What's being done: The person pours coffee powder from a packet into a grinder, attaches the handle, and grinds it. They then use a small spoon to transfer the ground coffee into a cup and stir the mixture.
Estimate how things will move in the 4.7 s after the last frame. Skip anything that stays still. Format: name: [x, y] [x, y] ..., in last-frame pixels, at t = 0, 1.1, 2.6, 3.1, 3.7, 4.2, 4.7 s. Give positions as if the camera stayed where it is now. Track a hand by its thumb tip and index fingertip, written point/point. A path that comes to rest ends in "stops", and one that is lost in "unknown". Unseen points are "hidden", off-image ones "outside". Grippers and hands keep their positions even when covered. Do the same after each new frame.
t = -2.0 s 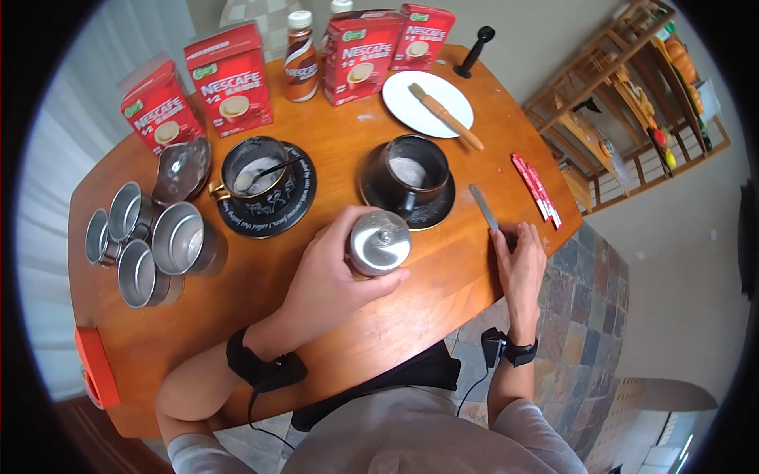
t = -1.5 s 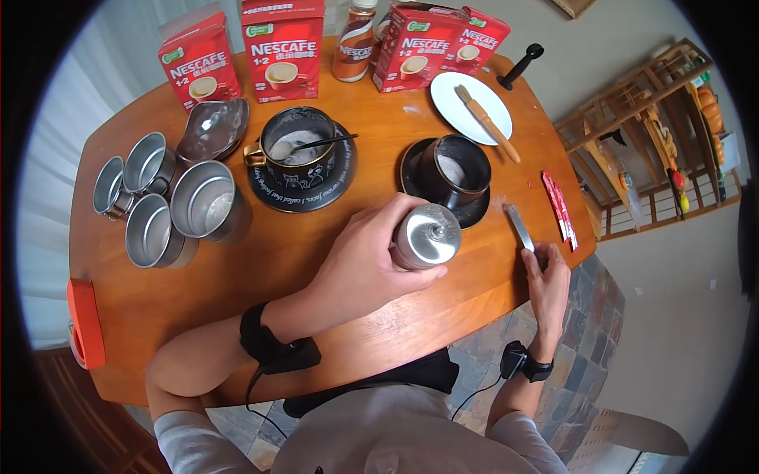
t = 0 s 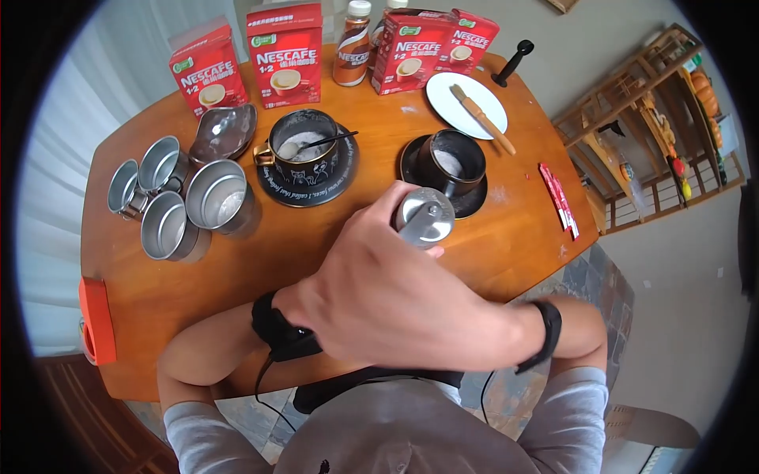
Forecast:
metal grinder crank handle: [410, 232] [430, 213] [458, 265] [419, 173] [452, 195] [477, 213] [454, 220]
left hand: [426, 253]/[411, 213] [435, 250]/[422, 193] [434, 250]/[424, 203] [439, 249]/[420, 197] [444, 250]/[438, 204] [437, 253]/[425, 204] [436, 252]/[425, 196]
right hand: [321, 309]/[361, 289] [417, 255]/[425, 192] [458, 339]/[470, 302] [392, 116]/[400, 99] [318, 302]/[323, 260] [506, 220]/[519, 211] [310, 163]/[324, 136]

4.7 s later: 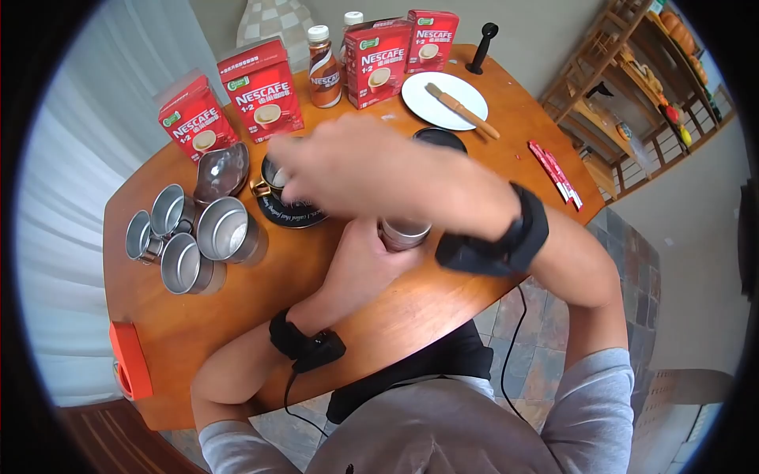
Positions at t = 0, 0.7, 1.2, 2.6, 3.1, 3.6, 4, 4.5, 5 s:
steel coffee grinder: [404, 231] [408, 215] [412, 217] hidden [412, 217] [410, 227] [412, 217] stops
metal grinder crank handle: [434, 213] [385, 234] [461, 197] hidden [460, 216] [460, 221] [460, 225] [395, 196] [416, 260]
left hand: [429, 248]/[410, 197] [433, 251]/[413, 203] [431, 246]/[410, 202] [423, 256]/[411, 208] [430, 245]/[409, 204] [408, 255]/[384, 217] [430, 246]/[410, 205] stops
right hand: [294, 188]/[301, 161] [353, 324]/[342, 296] [488, 197]/[496, 183] [297, 265]/[306, 236] [493, 241]/[504, 219] [306, 186]/[316, 160] [493, 259]/[504, 236] [324, 161]/[337, 137] [424, 352]/[427, 329]

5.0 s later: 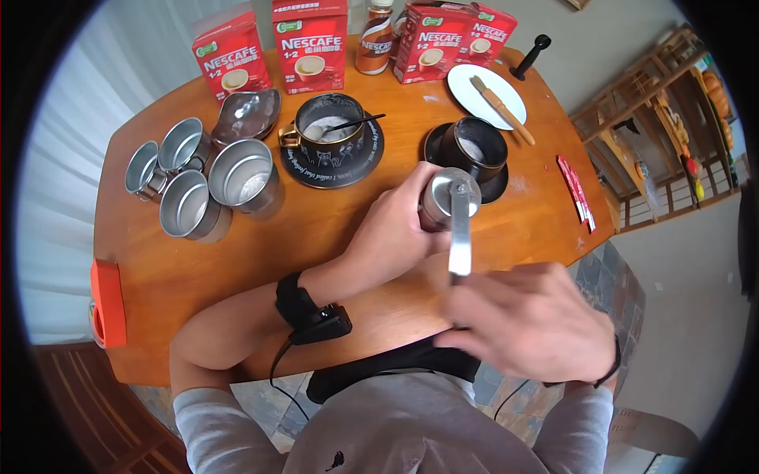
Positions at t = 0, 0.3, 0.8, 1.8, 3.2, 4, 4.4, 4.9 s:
metal grinder crank handle: [460, 243] [475, 234] [497, 220] [496, 224] [456, 248] [501, 188] [487, 247] [481, 199]
left hand: [462, 232]/[446, 186] [461, 238]/[453, 185] [462, 234]/[450, 187] [463, 233]/[450, 186] [463, 242]/[451, 194] [464, 241]/[452, 190] [463, 240]/[452, 193] [455, 255]/[451, 201]
right hand: [450, 341]/[461, 317] [336, 179]/[349, 150] [523, 265]/[539, 247] [521, 278]/[538, 257] [437, 343]/[450, 320] [523, 174]/[534, 167] [497, 327]/[514, 304] [329, 223]/[341, 191]

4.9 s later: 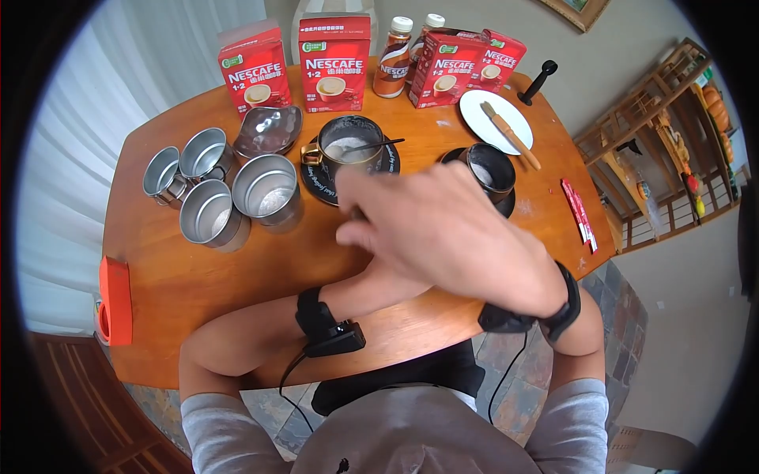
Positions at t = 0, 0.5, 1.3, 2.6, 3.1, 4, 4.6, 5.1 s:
steel coffee grinder: [465, 229] [466, 230] [465, 227] [464, 229] [464, 229] [463, 229] [457, 209] [461, 201]
metal grinder crank handle: [492, 221] [487, 186] [462, 260] [491, 266] [495, 262] [502, 256] [436, 231] [356, 247]
left hand: [466, 272]/[463, 222] [475, 261]/[463, 212] [474, 262]/[467, 214] [473, 259]/[464, 216] [465, 266]/[461, 222] [474, 260]/[465, 216] [464, 240]/[459, 201] [455, 264]/[461, 215]
right hand: [356, 239]/[368, 210] [489, 149]/[499, 138] [425, 341]/[441, 323] [502, 337]/[511, 315] [358, 206]/[375, 177] [519, 322]/[535, 299] [381, 313]/[391, 276] [350, 270]/[366, 237]

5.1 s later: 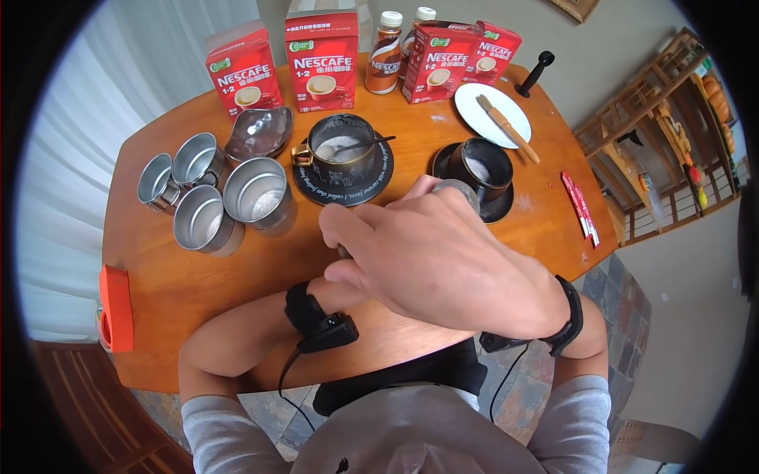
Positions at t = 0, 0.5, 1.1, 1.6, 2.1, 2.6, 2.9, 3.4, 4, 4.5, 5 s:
steel coffee grinder: [454, 199] [444, 221] [450, 211] [448, 210] [452, 218] [453, 219] [454, 218] [454, 222] [453, 219] [456, 209] [471, 208]
metal grinder crank handle: [344, 251] [422, 214] [484, 184] [449, 244] [441, 174] [501, 226] [459, 257] [446, 188] [496, 245] hidden hidden
left hand: [448, 265]/[455, 214] [462, 241]/[453, 186] [465, 243]/[449, 199] [466, 241]/[451, 199] [466, 247]/[454, 194] [467, 251]/[454, 205] [464, 253]/[452, 205] [465, 251]/[452, 200] [466, 252]/[452, 201] [459, 260]/[457, 215] [461, 259]/[458, 217]
right hand: [339, 275]/[354, 240] [344, 159]/[357, 138] [506, 164]/[518, 154] [424, 338]/[430, 307] [401, 124]/[413, 110] [533, 253]/[549, 239] [442, 348]/[456, 326] [387, 130]/[404, 112] [521, 298]/[535, 278] [350, 283]/[366, 259] [330, 217]/[349, 190]

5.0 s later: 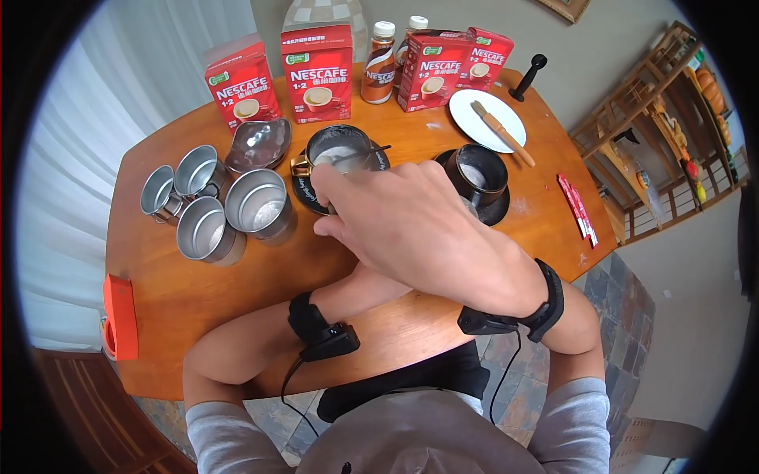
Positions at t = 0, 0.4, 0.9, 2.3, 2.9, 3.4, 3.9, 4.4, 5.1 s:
steel coffee grinder: [466, 213] [444, 236] [450, 226] [450, 223] [439, 248] [456, 234] [458, 240] [455, 234] [450, 230]
metal grinder crank handle: hidden hidden [461, 177] [436, 251] [446, 211] [451, 186] [455, 192] [451, 187] [491, 251]
right hand: [328, 225]/[346, 200] [346, 169]/[360, 148] [451, 132]/[465, 124] [388, 331]/[405, 310] [342, 187]/[356, 162] [418, 135]/[435, 124] [425, 139]/[441, 131] [424, 134]/[440, 126] [515, 307]/[531, 285]

